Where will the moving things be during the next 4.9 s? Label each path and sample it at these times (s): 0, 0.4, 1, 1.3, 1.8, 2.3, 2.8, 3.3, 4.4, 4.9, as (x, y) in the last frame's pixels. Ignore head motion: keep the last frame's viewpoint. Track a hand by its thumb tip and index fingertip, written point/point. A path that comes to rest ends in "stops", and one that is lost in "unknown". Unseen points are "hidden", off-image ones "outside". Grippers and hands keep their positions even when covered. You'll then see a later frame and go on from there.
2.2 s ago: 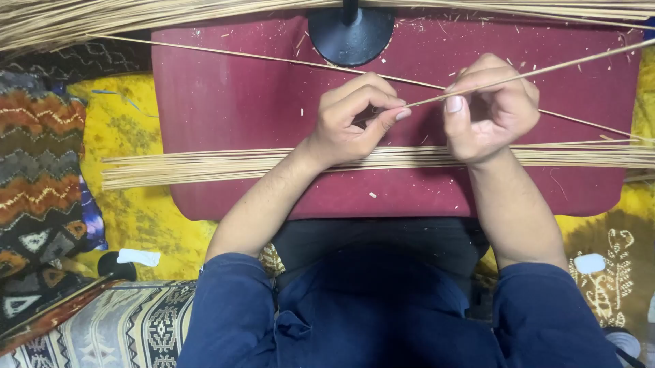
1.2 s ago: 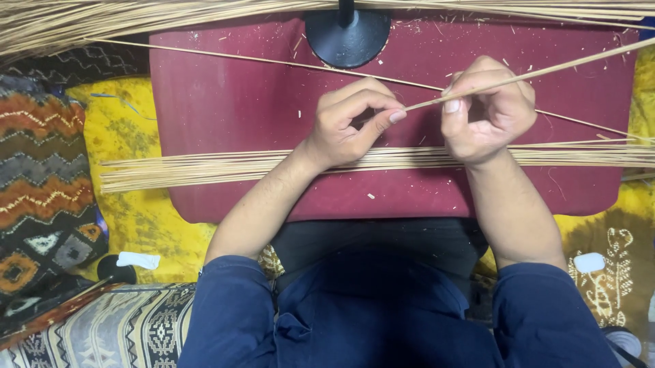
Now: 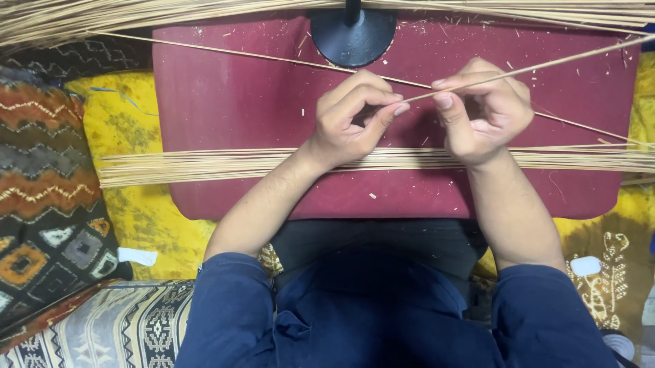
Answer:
right hand: (438, 90)/(441, 84) (434, 95)/(436, 86) (428, 106)/(438, 89) (435, 93)/(442, 89) (445, 98)/(447, 91) (440, 97)/(444, 95) (441, 96)/(448, 85) (445, 88)/(449, 81) (442, 92)/(452, 81) (440, 94)/(446, 87)

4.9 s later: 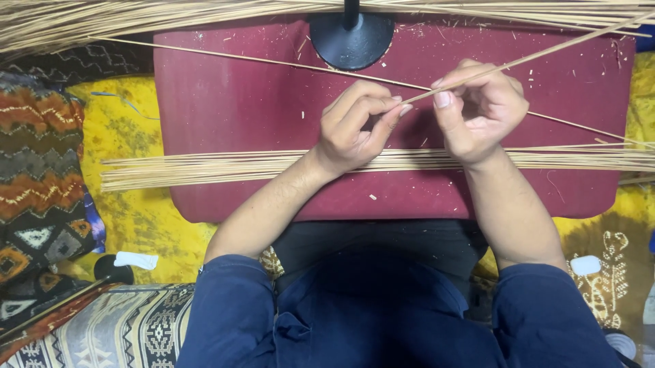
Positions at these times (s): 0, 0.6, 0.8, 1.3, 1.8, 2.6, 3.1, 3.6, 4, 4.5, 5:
thin bamboo stick: (508, 65) (509, 69) (509, 73) (510, 76) (511, 77) (510, 76) (510, 84) (510, 80) stops

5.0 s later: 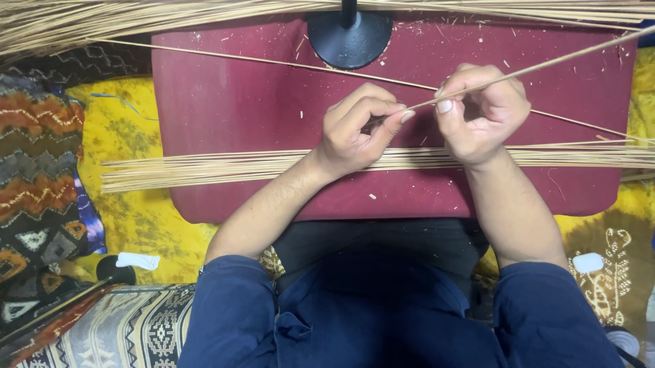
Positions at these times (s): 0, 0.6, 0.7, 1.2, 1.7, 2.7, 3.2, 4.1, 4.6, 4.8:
right hand: (441, 99)/(445, 94) (439, 97)/(443, 89) (441, 95)/(443, 88) (444, 99)/(448, 96) (441, 102)/(447, 92) (436, 101)/(439, 93) (429, 106)/(435, 97) (436, 104)/(437, 96) stops

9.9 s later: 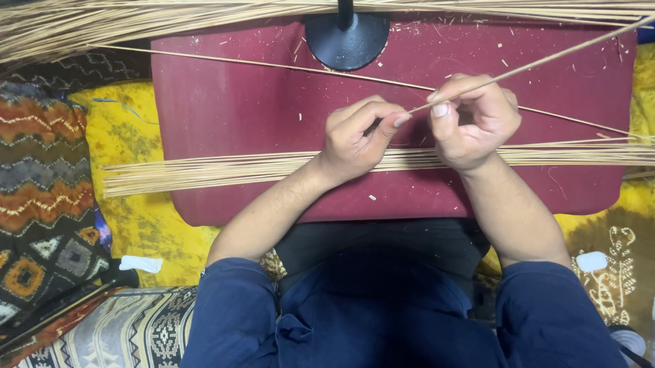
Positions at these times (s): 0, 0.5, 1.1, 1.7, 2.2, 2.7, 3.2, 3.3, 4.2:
thin bamboo stick: (508, 75) (496, 65) (504, 89) (477, 85) (472, 96) (484, 103) (480, 98) (477, 99) (452, 95)
left hand: (401, 111)/(408, 118) (395, 109)/(407, 116) (399, 119)/(397, 137) (394, 101)/(394, 96) (392, 111)/(393, 107) (387, 116)/(386, 111) (383, 116)/(384, 107) (385, 116)/(384, 107) (384, 103)/(396, 99)
right hand: (433, 98)/(433, 98) (423, 103)/(422, 96) (436, 107)/(438, 102) (441, 92)/(450, 83) (419, 101)/(426, 98) (406, 109)/(404, 109) (411, 107)/(410, 107) (409, 106)/(410, 106) (429, 93)/(430, 92)

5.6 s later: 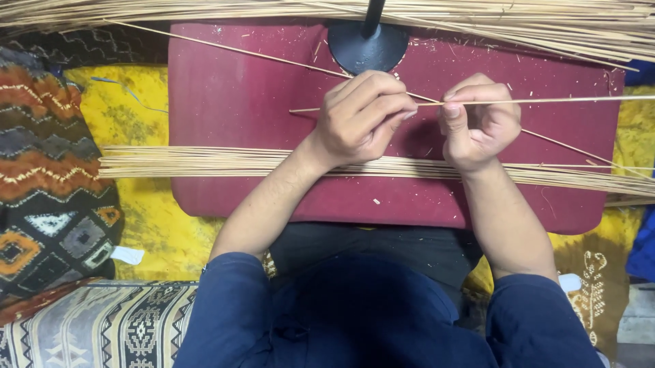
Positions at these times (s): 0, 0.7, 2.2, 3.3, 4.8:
thin bamboo stick: (475, 102) (475, 98) (473, 108) (470, 116) (502, 99)
left hand: (409, 108)/(414, 106) (401, 108)/(406, 102) (391, 104)/(397, 102) (387, 111)/(397, 107) (409, 124)/(412, 125)
right hand: (449, 97)/(447, 98) (458, 95)/(460, 94) (502, 110)/(500, 105) (493, 118)/(496, 116) (482, 104)/(472, 101)

